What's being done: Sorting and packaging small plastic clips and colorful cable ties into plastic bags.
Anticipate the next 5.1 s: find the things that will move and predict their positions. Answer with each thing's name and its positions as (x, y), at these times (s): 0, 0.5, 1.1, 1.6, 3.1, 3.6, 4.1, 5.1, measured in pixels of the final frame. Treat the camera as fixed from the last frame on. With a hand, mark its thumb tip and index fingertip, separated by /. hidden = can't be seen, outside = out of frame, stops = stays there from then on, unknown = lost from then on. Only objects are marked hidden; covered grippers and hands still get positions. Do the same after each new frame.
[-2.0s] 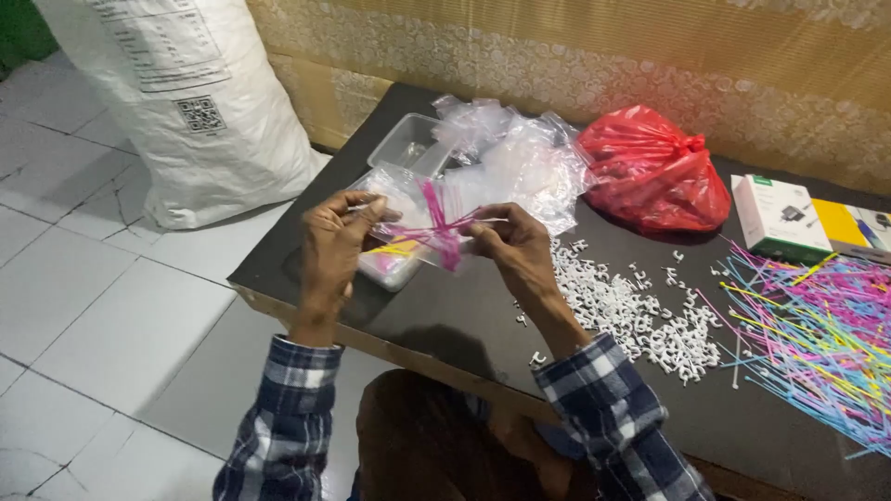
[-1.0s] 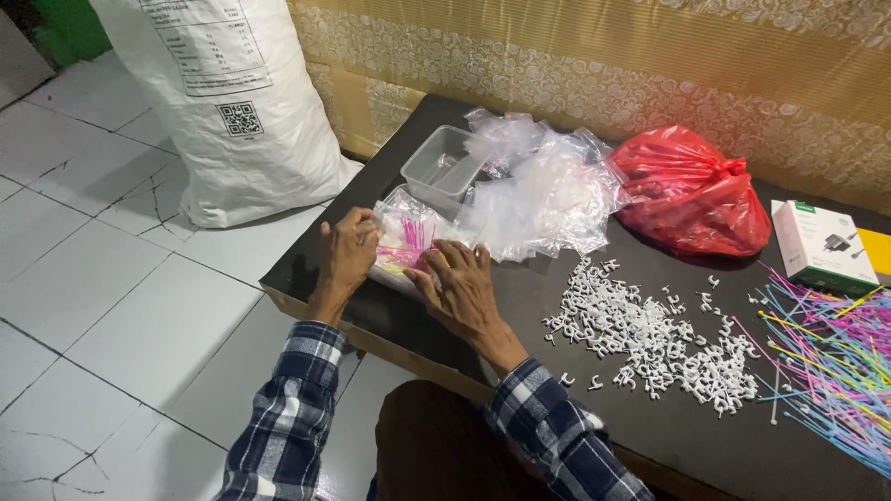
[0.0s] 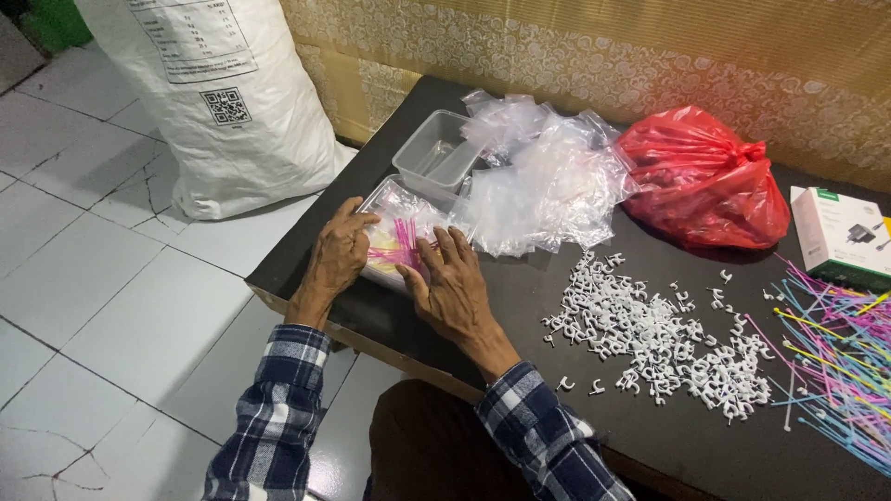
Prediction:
small zip bag with red strip: hidden hidden hidden hidden (660, 268) (657, 270) (643, 274) (629, 262)
left hand: (365, 235)/(383, 218) (360, 236)/(381, 219) (359, 225)/(373, 206) (492, 254)/(497, 248) (568, 277)/(560, 258) (639, 260)/(634, 251) (659, 263)/(644, 264) (625, 260)/(628, 258)
right hand: (400, 270)/(419, 242) (401, 270)/(420, 246) (401, 274)/(421, 238) (592, 231)/(600, 220) (674, 276)/(697, 255) (686, 267)/(698, 248) (631, 282)/(643, 266) (649, 278)/(638, 268)

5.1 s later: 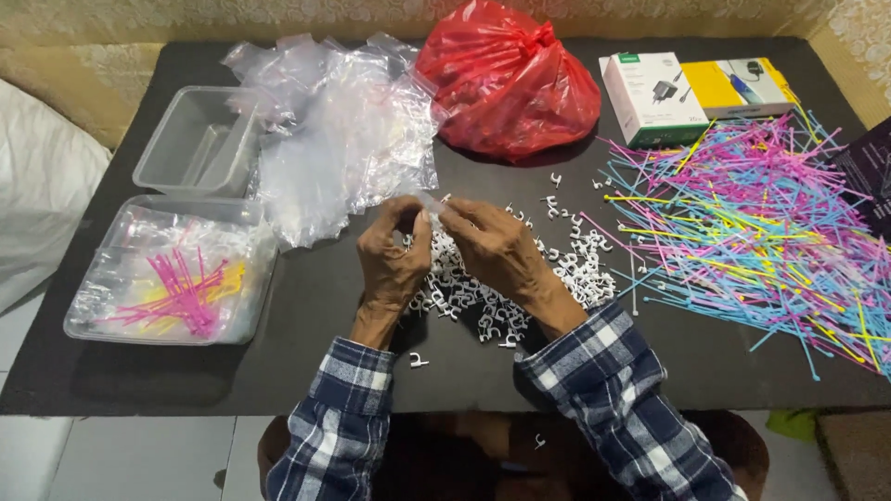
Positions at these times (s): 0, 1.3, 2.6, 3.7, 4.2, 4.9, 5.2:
small zip bag with red strip: (426, 213) (427, 264) (441, 297) (456, 278) (383, 280) (409, 281) (424, 284)
pinch of white plastic clips: hidden hidden (527, 238) (468, 254) hidden hidden hidden
left hand: (423, 211)/(422, 209) (420, 277)/(435, 270) (426, 297)/(431, 296) (435, 276)/(443, 268) (374, 283)/(375, 277) (396, 284)/(399, 277) (408, 287)/(413, 279)
right hand: (452, 222)/(436, 217) (443, 271)/(434, 269) (525, 262)/(523, 237) (480, 260)/(466, 251) (427, 227)/(421, 213) (508, 248)/(490, 240) (514, 255)/(499, 246)

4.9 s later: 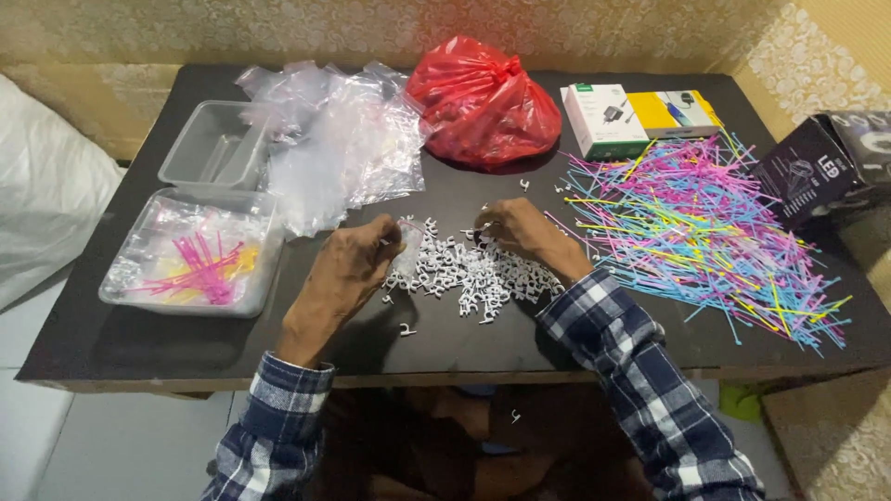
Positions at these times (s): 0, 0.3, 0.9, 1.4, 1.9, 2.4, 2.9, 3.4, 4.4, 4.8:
small zip bag with red strip: (406, 249) (419, 253) (438, 258) (442, 252) (453, 249) (452, 253) (455, 247) (436, 245) stops
pinch of white plastic clips: (482, 230) (489, 232) (494, 228) (493, 219) (462, 225) (456, 232) hidden hidden hidden hidden
pinch of white plastic clips: hidden hidden hidden hidden hidden hidden hidden hidden (508, 252) (510, 227)
left hand: (396, 251)/(399, 245) (405, 255)/(410, 248) (431, 256)/(431, 252) (436, 252)/(436, 245) (447, 251)/(447, 244) (442, 250)/(447, 246) (444, 249)/(451, 243) (424, 248)/(426, 240) (426, 249)/(431, 244) (430, 250)/(433, 245)
right hand: (488, 236)/(473, 230) (493, 242)/(480, 235) (497, 237)/(494, 225) (505, 219)/(500, 211) (466, 229)/(462, 216) (461, 240)/(454, 232) (462, 228)/(456, 222) (510, 251)/(499, 234) (514, 258)/(504, 254) (509, 235)/(507, 219)

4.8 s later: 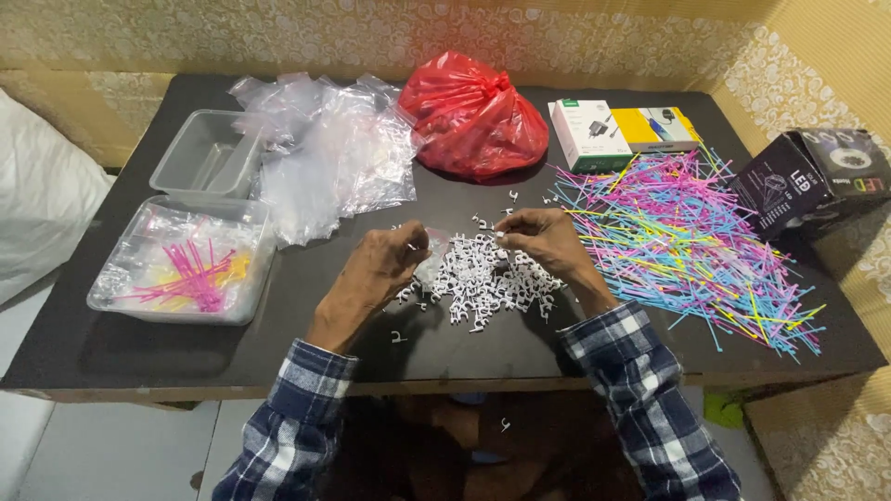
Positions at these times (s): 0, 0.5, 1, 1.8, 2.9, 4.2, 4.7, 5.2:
small zip bag with red strip: (432, 255) (443, 255) (446, 253) (432, 253) (437, 250) (442, 247) (438, 245) (418, 240)
pinch of white plastic clips: (498, 235) (448, 231) (449, 230) hidden hidden hidden hidden hidden
left hand: (421, 257)/(424, 252) (431, 257)/(436, 253) (431, 259)/(438, 252) (430, 245)/(427, 241) (438, 246)/(434, 244) (442, 241)/(436, 240) (433, 244)/(421, 229) (414, 232)/(410, 231)
right hand: (498, 243)/(496, 227) (450, 237)/(440, 224) (448, 239)/(440, 225) (475, 229)/(467, 224) (486, 253)/(484, 244) (450, 252)/(458, 222) (449, 232)/(439, 226) (433, 251)/(429, 236)

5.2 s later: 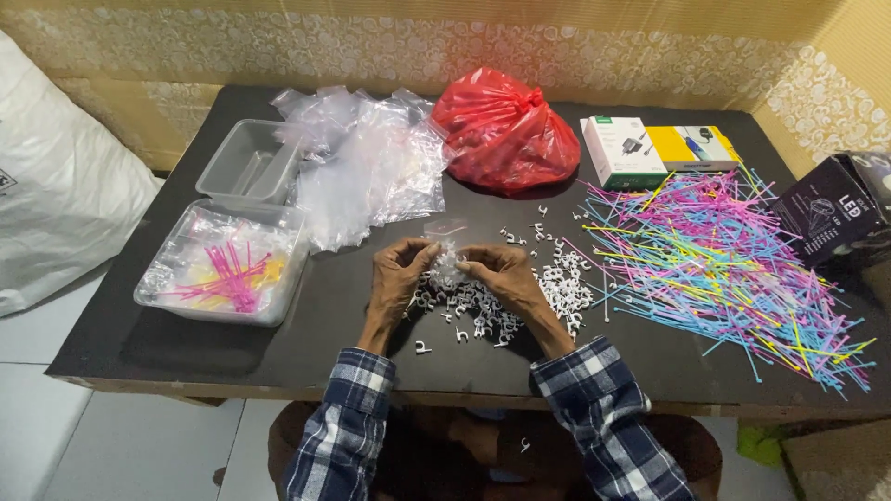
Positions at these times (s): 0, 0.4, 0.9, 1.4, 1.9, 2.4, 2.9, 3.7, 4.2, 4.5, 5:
small zip bag with red strip: (445, 253) (445, 256) (444, 250) (448, 252) (446, 255) (450, 257) (370, 240) (265, 228) (253, 238) stops
left hand: (442, 245)/(438, 243) (454, 256)/(444, 246) (460, 269)/(448, 249) (458, 268)/(439, 240) (451, 265)/(443, 243) (445, 266)/(436, 254) (354, 252)/(346, 236) (256, 244)/(243, 233) (247, 251)/(217, 230) (248, 251)/(219, 230) (291, 242)/(292, 234)
right hand: (460, 265)/(456, 250) (454, 280)/(453, 250) (458, 273)/(457, 251) (458, 274)/(458, 254) (456, 277)/(453, 257) (456, 270)/(454, 253) (364, 253)/(372, 233) (283, 233)/(283, 207) (261, 269)/(270, 250) (263, 270)/(271, 249) (343, 250)/(331, 226)

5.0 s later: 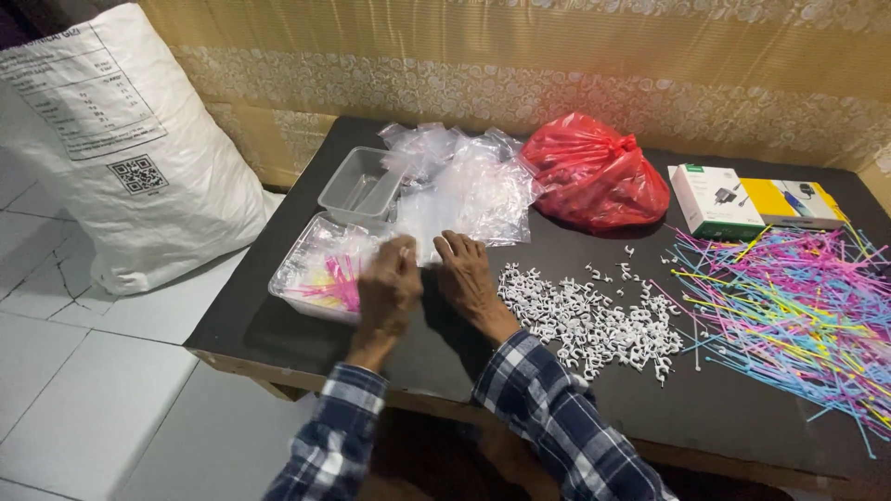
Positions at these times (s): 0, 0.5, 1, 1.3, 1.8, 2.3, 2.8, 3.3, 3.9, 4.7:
larger clear plastic bag: hidden (431, 228) (431, 228) (431, 228) (452, 217) (523, 269) (604, 275) (656, 269) (692, 290) (708, 312)
left hand: (411, 250)/(412, 243) (441, 270)/(443, 257) (442, 278)/(444, 265) (445, 282)/(445, 260) (447, 273)/(443, 250) (470, 252)/(479, 246) (581, 278)/(572, 276) (662, 309)/(660, 310) (674, 331)/(673, 323) (662, 316)/(664, 309)
right hand: (441, 265)/(435, 241) (443, 264)/(454, 233) (453, 268)/(453, 255) (458, 268)/(453, 252) (492, 238)/(480, 214) (579, 277)/(553, 249) (617, 264)/(625, 233) (655, 300)/(651, 297) (696, 315)/(716, 291) (712, 348)/(705, 329)

